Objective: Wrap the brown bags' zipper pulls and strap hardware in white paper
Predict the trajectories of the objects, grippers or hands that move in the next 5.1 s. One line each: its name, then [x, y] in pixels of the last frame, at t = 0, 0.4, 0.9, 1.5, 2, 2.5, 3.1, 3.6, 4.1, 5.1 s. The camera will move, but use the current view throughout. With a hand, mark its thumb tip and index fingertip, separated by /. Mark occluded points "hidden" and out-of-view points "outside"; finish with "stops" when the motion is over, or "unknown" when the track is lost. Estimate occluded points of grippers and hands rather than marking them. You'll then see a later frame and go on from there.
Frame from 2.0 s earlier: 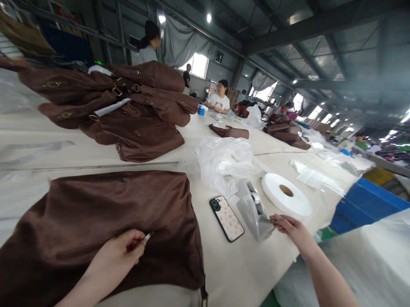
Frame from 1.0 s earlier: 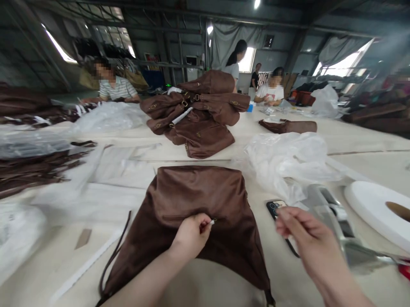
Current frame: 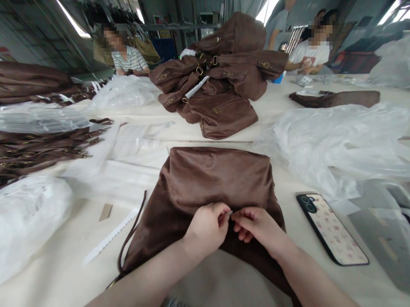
small white paper wrap: [229, 214] [233, 216] [236, 212] [234, 211] [232, 216] [235, 214] [238, 212] [236, 212] hidden hidden
left hand: [225, 215]/[231, 217] [233, 218]/[237, 221] [232, 218]/[239, 212] [229, 215]/[237, 213] [225, 212]/[233, 205] [223, 202]/[229, 201] [235, 205]/[233, 206] [235, 205]/[232, 203] [234, 205]/[235, 207] [228, 196]/[233, 189]
right hand: [232, 216]/[233, 225] [232, 220]/[232, 229] [243, 214]/[244, 220] [237, 213]/[241, 222] [233, 228]/[234, 233] [233, 221]/[229, 222] [245, 216]/[246, 221] [245, 214]/[246, 220] [243, 207]/[246, 211] [242, 213]/[240, 218]

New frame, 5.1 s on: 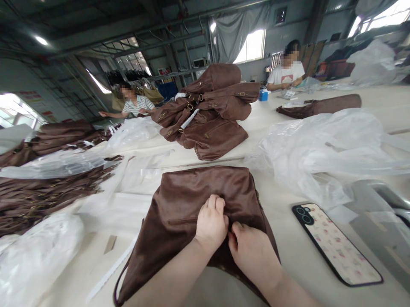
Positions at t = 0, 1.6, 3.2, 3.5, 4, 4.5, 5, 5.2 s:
brown leather shoulder bag: [202, 217] [151, 179] [222, 177] [222, 174] stops
left hand: [221, 215]/[225, 208] [93, 166]/[96, 160] [236, 248]/[236, 251] [267, 243]/[262, 240] [258, 191]/[259, 199] [256, 208]/[255, 194] [252, 266]/[262, 244] [245, 259]/[259, 240]
right hand: [235, 232]/[234, 237] [256, 206]/[259, 217] [259, 198]/[261, 191] [260, 199]/[261, 181] [277, 192]/[277, 181] [324, 181]/[324, 177] [328, 183]/[338, 175] [355, 176]/[393, 164]

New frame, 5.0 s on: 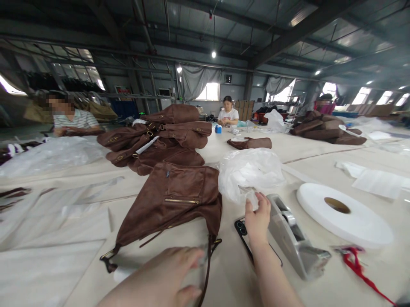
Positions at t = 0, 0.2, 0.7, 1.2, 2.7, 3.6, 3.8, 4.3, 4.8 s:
long white paper sleeve: hidden hidden [274, 188] [258, 181] outside [161, 283] [161, 271] [159, 272] [162, 274]
left hand: [194, 286]/[205, 261] [193, 285]/[206, 261] [186, 277]/[193, 264] [165, 282]/[174, 256] [171, 256]/[161, 272] [167, 288]/[163, 289] [164, 274]/[158, 281] [166, 277]/[159, 284] [167, 278]/[161, 282]
right hand: [249, 200]/[255, 193] [261, 194]/[275, 185] [267, 185]/[276, 183] [242, 211]/[240, 192] [199, 232]/[199, 235] [204, 227]/[206, 226] [205, 227]/[206, 225] [198, 233]/[201, 240] [199, 231]/[201, 235]

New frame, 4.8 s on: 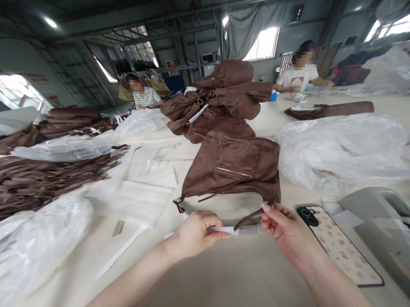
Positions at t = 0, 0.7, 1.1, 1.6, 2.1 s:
long white paper sleeve: [221, 230] [220, 226] [212, 240] [210, 274] [183, 250]
left hand: [227, 235]/[221, 236] [227, 229]/[220, 236] [228, 224]/[225, 235] [240, 240]/[226, 248] [237, 236]/[224, 241]
right hand: [263, 206]/[262, 210] [251, 215]/[252, 220] [247, 215]/[246, 223] [252, 209]/[252, 222] [267, 220]/[254, 203]

